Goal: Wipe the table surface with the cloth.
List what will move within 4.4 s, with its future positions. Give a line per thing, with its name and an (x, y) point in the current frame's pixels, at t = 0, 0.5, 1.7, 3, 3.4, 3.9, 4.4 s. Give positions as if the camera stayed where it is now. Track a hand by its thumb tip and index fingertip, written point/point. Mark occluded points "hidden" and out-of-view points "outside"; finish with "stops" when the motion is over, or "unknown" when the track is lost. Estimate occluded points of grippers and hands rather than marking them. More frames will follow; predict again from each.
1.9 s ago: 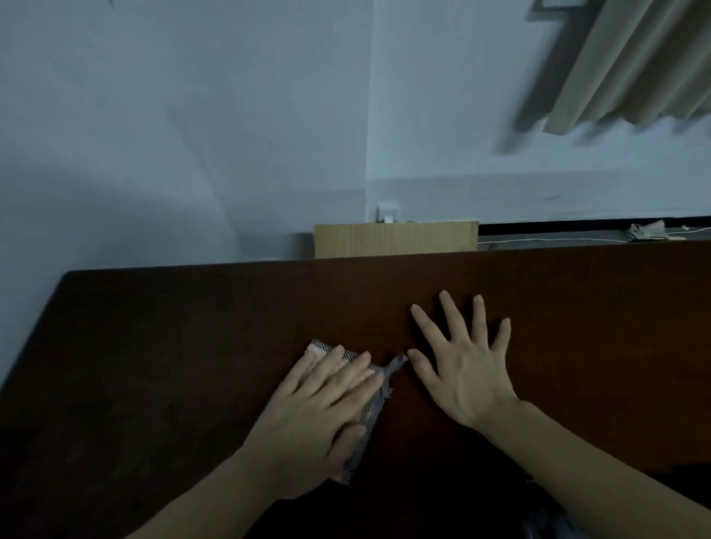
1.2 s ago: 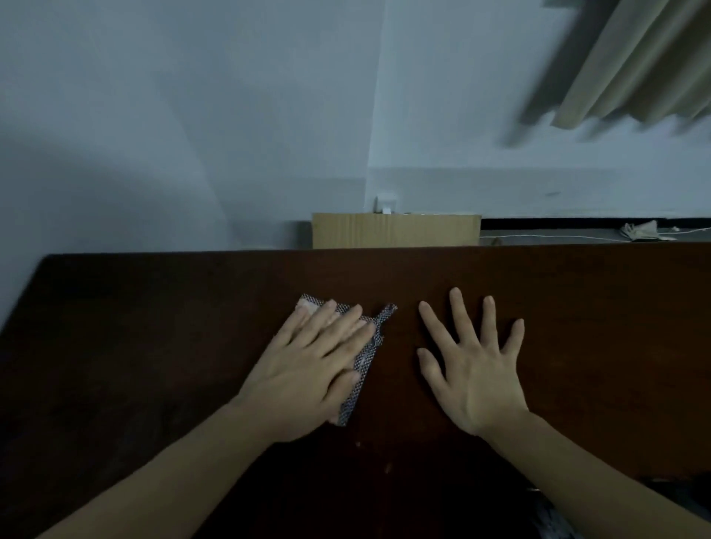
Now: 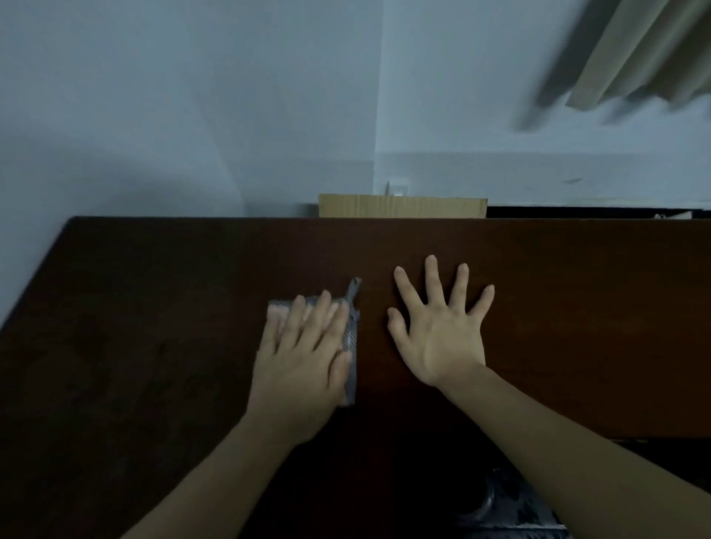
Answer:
pale pink cloth with checkered trim: (310, 351) (300, 332) (225, 349) (203, 267) (209, 308) (202, 247) (182, 325)
left hand: (347, 345)/(343, 304) (335, 318)/(322, 276) (256, 341)/(252, 294) (230, 265)/(243, 230) (235, 311)/(254, 273) (233, 240)/(233, 208) (217, 323)/(227, 278)
right hand: (392, 308)/(401, 265) (392, 307)/(401, 263) (390, 307)/(402, 265) (306, 307)/(322, 269) stops

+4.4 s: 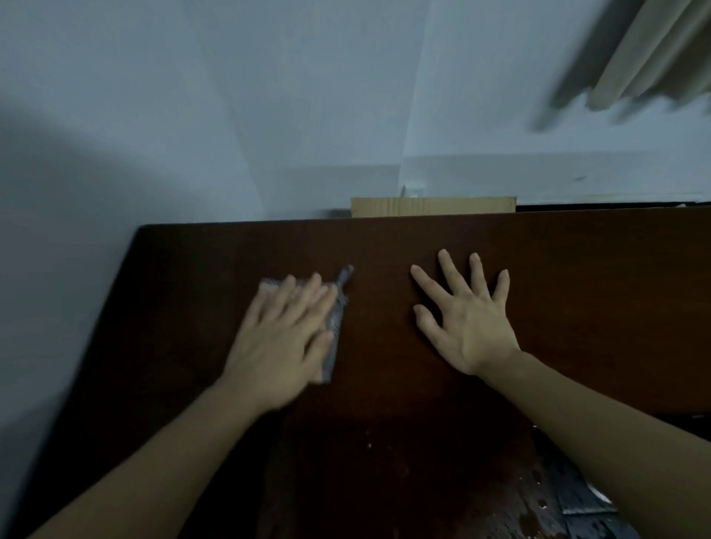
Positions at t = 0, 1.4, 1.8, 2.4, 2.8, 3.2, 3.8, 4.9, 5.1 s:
pale pink cloth with checkered trim: (295, 330) (304, 385) (318, 437) (221, 377) (202, 276) (225, 302) (153, 272) (146, 328) (140, 419)
left hand: (335, 325)/(331, 279) (342, 370)/(318, 320) (357, 427)/(344, 377) (256, 370)/(256, 329) (235, 264)/(230, 230) (253, 304)/(265, 264) (182, 266)/(185, 232) (183, 321)/(182, 279) (182, 409)/(186, 362)
right hand: (416, 304)/(416, 263) (415, 305)/(414, 263) (393, 315)/(394, 271) (330, 331)/(335, 284) stops

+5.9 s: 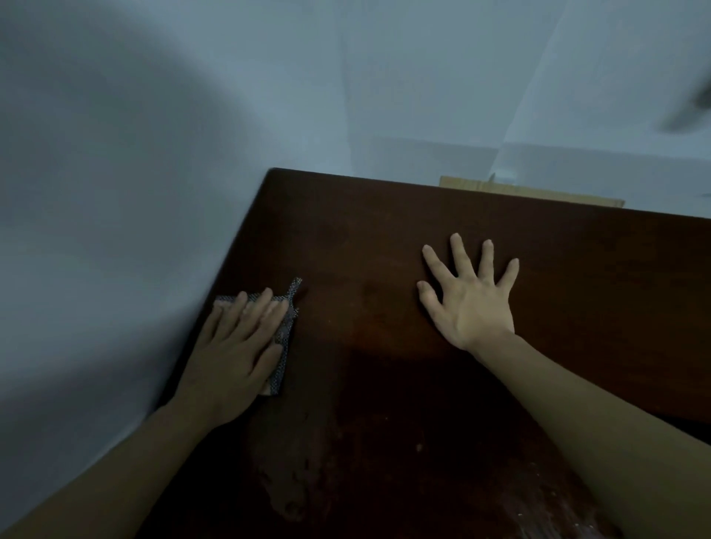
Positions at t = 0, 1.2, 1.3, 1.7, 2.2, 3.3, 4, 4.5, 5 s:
pale pink cloth with checkered trim: (246, 345) (328, 356) (322, 382) (279, 317) (224, 348) (291, 416) (328, 424) (351, 337) (366, 369)
left hand: (276, 342)/(278, 305) (356, 359)/(358, 318) (348, 389)/(358, 347) (310, 319)/(315, 279) (258, 352)/(268, 313) (321, 428)/(339, 379) (359, 441)/(379, 389) (388, 343)/(393, 297) (403, 375)/(414, 326)
right hand: (420, 281)/(428, 244) (421, 282)/(429, 245) (421, 283)/(429, 246) (421, 283)/(428, 246) (414, 326)/(421, 286) (416, 328)/(422, 288) (444, 338)/(454, 292) (443, 338)/(454, 291) (494, 349)/(496, 301)

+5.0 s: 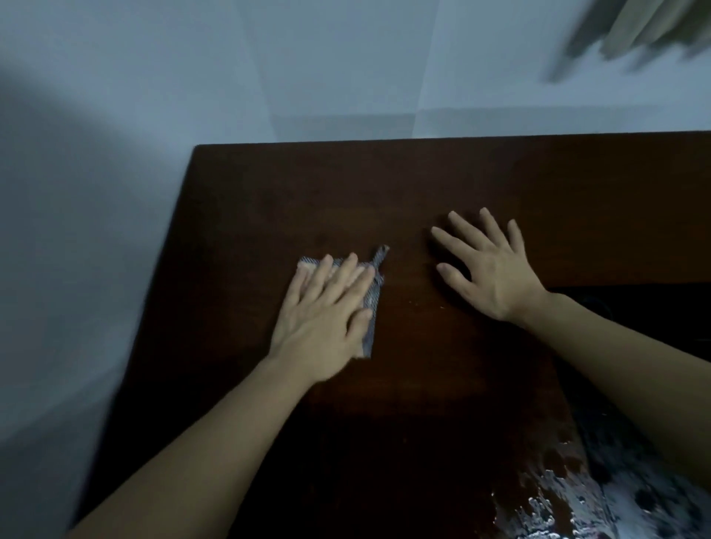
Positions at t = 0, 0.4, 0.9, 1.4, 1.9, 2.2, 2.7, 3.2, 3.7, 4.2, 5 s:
pale pink cloth with checkered trim: (332, 307) (368, 365) (380, 308) (392, 308) (426, 379) (407, 314) (452, 340) (464, 325) (511, 273) (526, 293) (523, 310)
left hand: (367, 303)/(368, 259) (403, 368)/(408, 319) (416, 300)/(408, 258) (424, 294)/(405, 257) (464, 371)/(443, 326) (436, 298)/(424, 257) (492, 333)/(479, 285) (392, 286)/(386, 243) (424, 289)/(421, 248) (429, 295)/(424, 255) (425, 296)/(422, 258)
right hand: (441, 262)/(435, 227) (462, 266)/(452, 229) (459, 267)/(450, 231) (457, 267)/(451, 230) (460, 267)/(453, 229) (460, 267)/(453, 229) (515, 265)/(503, 238) (433, 309)/(417, 270) (474, 264)/(474, 226) (489, 283)/(484, 243) (487, 300)/(480, 257)

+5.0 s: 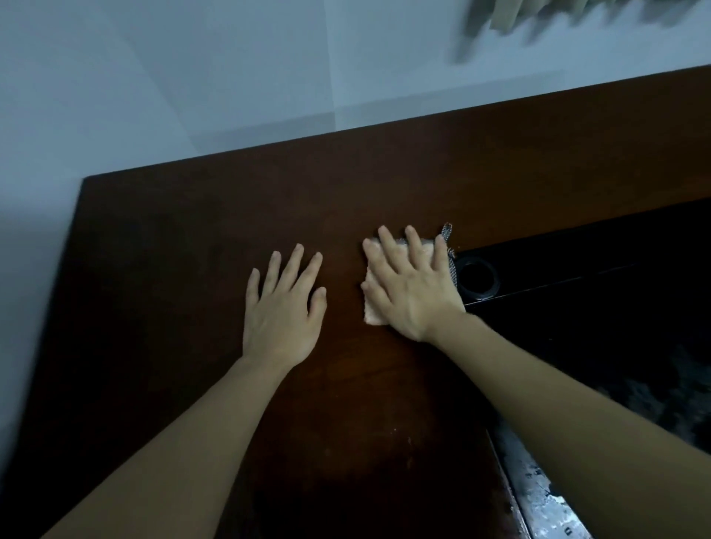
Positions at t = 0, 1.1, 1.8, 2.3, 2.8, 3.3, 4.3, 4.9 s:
pale pink cloth with checkered trim: (410, 281) (524, 254) (421, 245) (428, 332) (541, 341) (533, 247) (576, 292) (563, 281)
left hand: (320, 286)/(316, 250) (338, 280)/(332, 245) (308, 284)/(302, 247) (339, 280)/(336, 241) (407, 281)/(399, 243) (447, 257)/(428, 222) (472, 240)/(448, 209) (470, 242)/(447, 211)
right hand: (370, 278)/(370, 239) (491, 243)/(487, 208) (388, 245)/(377, 209) (392, 341)/(373, 296) (500, 341)/(491, 297) (496, 240)/(486, 204) (542, 302)/(515, 265) (530, 283)/(509, 248)

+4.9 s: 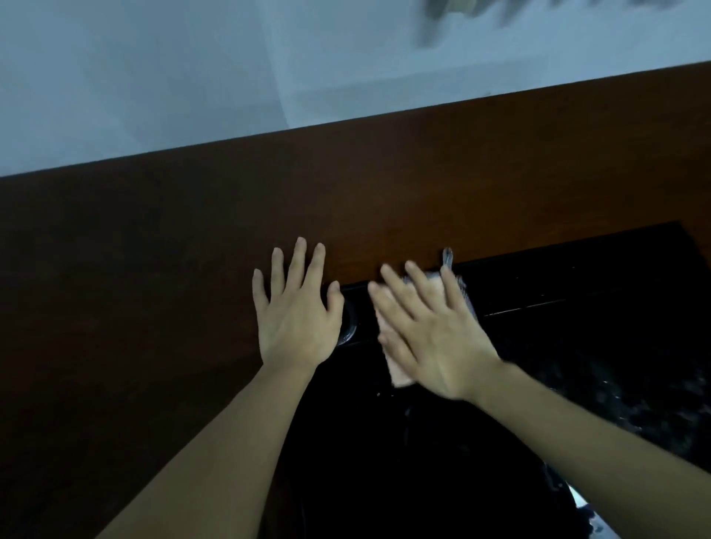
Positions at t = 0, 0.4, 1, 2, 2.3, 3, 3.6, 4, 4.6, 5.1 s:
pale pink cloth with checkered trim: (424, 328) (427, 253) (440, 284) (449, 302) (457, 306) (457, 309) (423, 351) (427, 319) (494, 263) (524, 209)
left hand: (333, 278)/(317, 240) (332, 279)/(316, 239) (331, 279)/(315, 240) (328, 282)/(314, 243) (328, 283)/(314, 244) (358, 295)/(354, 261) (356, 292)/(350, 253) (346, 284)/(336, 243) (404, 258)/(392, 220) (428, 253)/(416, 222)
right hand: (385, 330)/(379, 285) (391, 245)/(391, 206) (403, 277)/(399, 232) (415, 313)/(394, 269) (426, 316)/(399, 273) (421, 316)/(402, 270) (384, 356)/(374, 309) (386, 317)/(382, 270) (456, 259)/(450, 216) (490, 205)/(479, 170)

